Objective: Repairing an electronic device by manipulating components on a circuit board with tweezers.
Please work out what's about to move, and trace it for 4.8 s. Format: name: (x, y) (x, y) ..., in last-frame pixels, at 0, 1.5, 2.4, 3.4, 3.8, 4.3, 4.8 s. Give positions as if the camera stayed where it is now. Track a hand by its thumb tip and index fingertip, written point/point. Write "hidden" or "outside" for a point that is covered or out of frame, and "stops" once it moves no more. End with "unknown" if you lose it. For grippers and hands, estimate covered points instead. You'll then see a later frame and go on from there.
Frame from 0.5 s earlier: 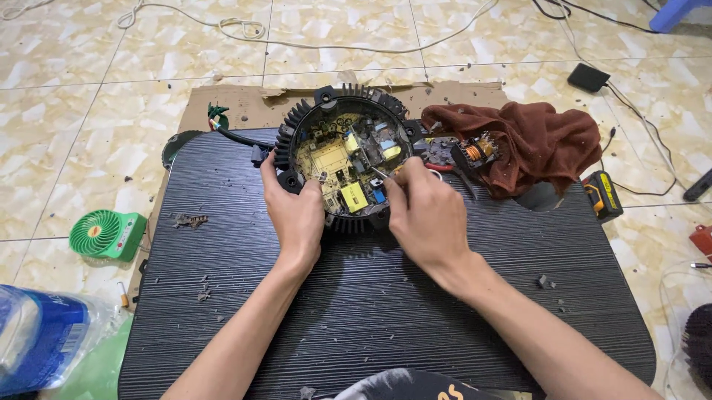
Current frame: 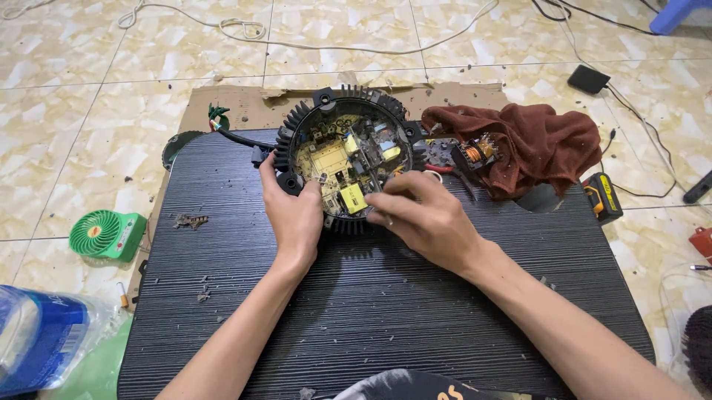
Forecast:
metal tweezers: (378, 187) hidden (376, 182) hidden hidden (427, 140) (428, 143)
left hand: (307, 190)/(276, 152) (306, 190)/(276, 151) (306, 190)/(275, 152) (383, 172)/(372, 157) (374, 167)/(371, 164) (374, 166)/(371, 162) (366, 167)/(368, 158)
right hand: (371, 214)/(369, 202) (353, 246)/(348, 222) (371, 240)/(360, 220) (367, 239)/(355, 227) (399, 217)/(384, 204) (466, 132)/(438, 122) (414, 129)/(394, 121)

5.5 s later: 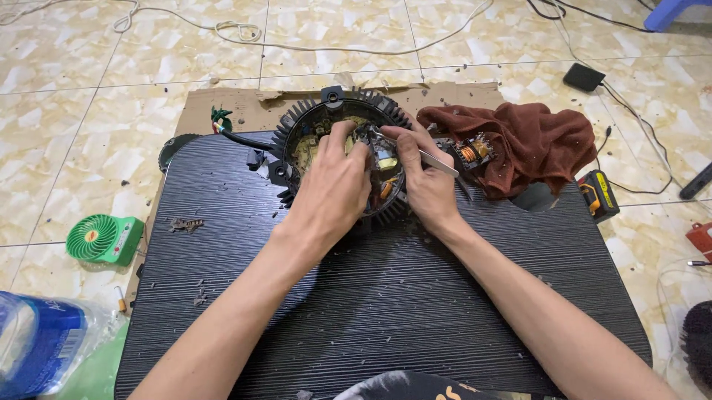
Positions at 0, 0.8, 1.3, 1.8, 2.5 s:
left hand: (356, 175)/(362, 160) (355, 173)/(363, 159) (353, 171)/(361, 157) (350, 171)/(359, 154) (335, 139)/(332, 131)

